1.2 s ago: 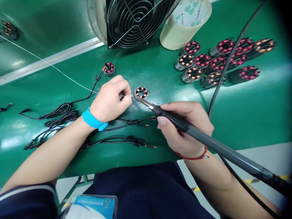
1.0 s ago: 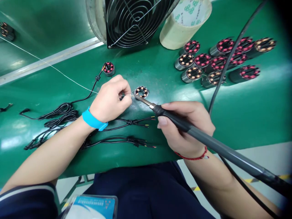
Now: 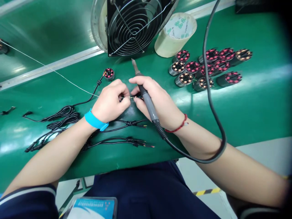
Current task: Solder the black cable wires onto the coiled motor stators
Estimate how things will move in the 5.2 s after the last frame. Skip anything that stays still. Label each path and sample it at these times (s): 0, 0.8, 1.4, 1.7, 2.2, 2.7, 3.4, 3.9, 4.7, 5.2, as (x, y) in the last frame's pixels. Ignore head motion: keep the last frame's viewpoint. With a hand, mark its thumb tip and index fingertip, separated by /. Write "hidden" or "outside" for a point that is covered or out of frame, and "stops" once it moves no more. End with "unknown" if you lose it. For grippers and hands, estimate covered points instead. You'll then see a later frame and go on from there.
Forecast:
soldering iron: (147, 100) (149, 96) (152, 98) (148, 102) (167, 96) (196, 99) (195, 102) (180, 95) (150, 102) (147, 100)
thin silver solder wire: (55, 72) (42, 74) (51, 71) (50, 74) (54, 72) (63, 74) (67, 77) (66, 76) (59, 76) (41, 89)
coiled black cable: (63, 122) (61, 123) (60, 123) (61, 123) (62, 124) (65, 122) (66, 123) (66, 122) (63, 123) (57, 126)
right hand: (137, 99)/(128, 84) (136, 98)/(132, 82) (135, 100)/(132, 81) (137, 101)/(129, 87) (147, 89)/(142, 75) (166, 92)/(161, 98) (165, 93)/(159, 100) (155, 91)/(152, 80) (139, 98)/(131, 88) (138, 103)/(131, 86)

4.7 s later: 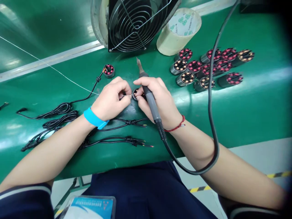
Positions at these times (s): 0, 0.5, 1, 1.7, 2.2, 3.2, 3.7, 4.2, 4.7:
soldering iron: (151, 100) (148, 98) (146, 101) (153, 96) (161, 99) (158, 98) (159, 97) (157, 96) (160, 91)
thin silver solder wire: (55, 70) (36, 84) (41, 74) (30, 52) (10, 50) hidden hidden hidden hidden
copper-coil motor stator: (137, 94) (139, 95) (137, 96) (122, 88) (110, 80) (67, 7) outside outside outside
red-coil motor stator: (109, 71) (109, 71) (109, 71) (109, 71) (106, 75) (63, 7) outside outside outside
coiled black cable: (61, 109) (61, 109) (61, 109) (61, 109) (59, 114) (57, 78) outside outside outside
coiled black cable: (59, 120) (50, 125) (53, 126) (45, 127) (43, 131) (66, 82) outside outside outside
bunch of black cables: hidden hidden hidden outside outside outside outside outside (64, 1)
left hand: (126, 97)/(128, 97) (125, 94)/(124, 97) (129, 94)/(125, 100) (112, 84)/(113, 90) (117, 86)/(108, 77) (44, 56)/(45, 70) outside (81, 21)/(81, 29) outside
right hand: (139, 97)/(132, 86) (138, 101)/(132, 84) (136, 103)/(130, 84) (141, 94)/(138, 77) (147, 93)/(144, 80) (144, 95)/(140, 86) (145, 95)/(142, 85) (145, 94)/(140, 86) (151, 89)/(144, 76)

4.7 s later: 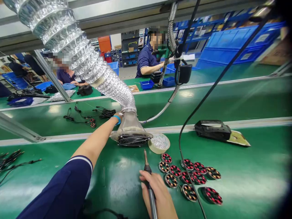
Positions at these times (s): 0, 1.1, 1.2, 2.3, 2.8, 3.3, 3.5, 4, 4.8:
soldering iron: (151, 190) (153, 203) (155, 204) (166, 197) (164, 193) (167, 196) (170, 195) (195, 197) (150, 184)
thin silver solder wire: hidden hidden hidden (42, 150) (45, 145) (74, 141) (80, 139) (77, 147) (70, 142)
bunch of black cables: (107, 113) (34, 134) (28, 145) (76, 201) (81, 170) (76, 170) (79, 169) (82, 170) (78, 174)
copper-coil motor stator: (171, 180) (171, 180) (171, 180) (171, 180) (171, 180) (171, 180) (171, 180) (171, 180) (138, 176)
left hand: (129, 114)/(127, 112) (17, 104)/(24, 107) (33, 122)/(37, 125) (74, 198)/(80, 190) (73, 180)/(78, 167) (113, 172)/(114, 163) (116, 178)/(117, 175) (118, 184)/(119, 182) (124, 171)/(127, 176)
right hand: (145, 183)/(139, 172) (143, 190)/(139, 179) (144, 190)/(140, 178) (151, 180)/(151, 168) (151, 180)/(150, 168) (154, 180)/(152, 168) (156, 179)/(154, 167) (177, 183)/(176, 167) (138, 181)/(143, 166)

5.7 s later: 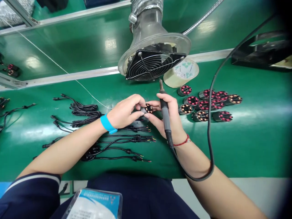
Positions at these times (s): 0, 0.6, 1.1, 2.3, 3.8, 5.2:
soldering iron: (165, 114) (166, 117) (165, 118) (154, 114) (157, 116) (167, 115)
thin silver solder wire: (73, 77) (77, 78) (78, 76) (62, 82) (66, 79) (71, 76)
copper-coil motor stator: (148, 109) (149, 113) (148, 116) (144, 112) (146, 111) (147, 110)
left hand: (141, 113)/(143, 109) (147, 118)/(142, 114) (146, 119)/(140, 117) (138, 104)/(134, 109) (143, 113)/(137, 115) (141, 115)/(138, 117)
right hand: (144, 116)/(157, 97) (144, 121)/(154, 102) (144, 123)/(151, 103) (142, 117)/(144, 101) (142, 117)/(148, 101) (148, 113)/(159, 98)

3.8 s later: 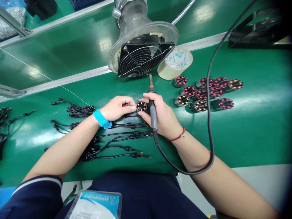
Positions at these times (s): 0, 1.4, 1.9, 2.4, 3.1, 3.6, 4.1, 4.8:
soldering iron: (153, 111) (160, 109) (159, 109) (158, 111) (171, 109) (181, 107) (183, 107) (153, 113)
thin silver solder wire: (57, 84) (62, 81) (67, 75) (65, 81) (70, 87) (72, 87) (72, 86) (69, 85)
left hand: (138, 109)/(133, 112) (136, 112)/(134, 114) (138, 107)/(134, 115) (140, 111)/(138, 113) (133, 105)/(133, 107) stops
right hand: (138, 113)/(142, 96) (141, 109)/(151, 92) (140, 110)/(150, 93) (140, 110)/(148, 96) unknown

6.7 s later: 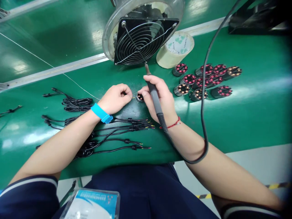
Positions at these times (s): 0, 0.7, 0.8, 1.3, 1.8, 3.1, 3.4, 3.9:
soldering iron: (154, 96) (184, 101) (183, 101) (182, 100) hidden (185, 103) stops
thin silver solder wire: (62, 72) (66, 74) (67, 75) stops
right hand: (143, 93)/(142, 78) (162, 95)/(156, 97) stops

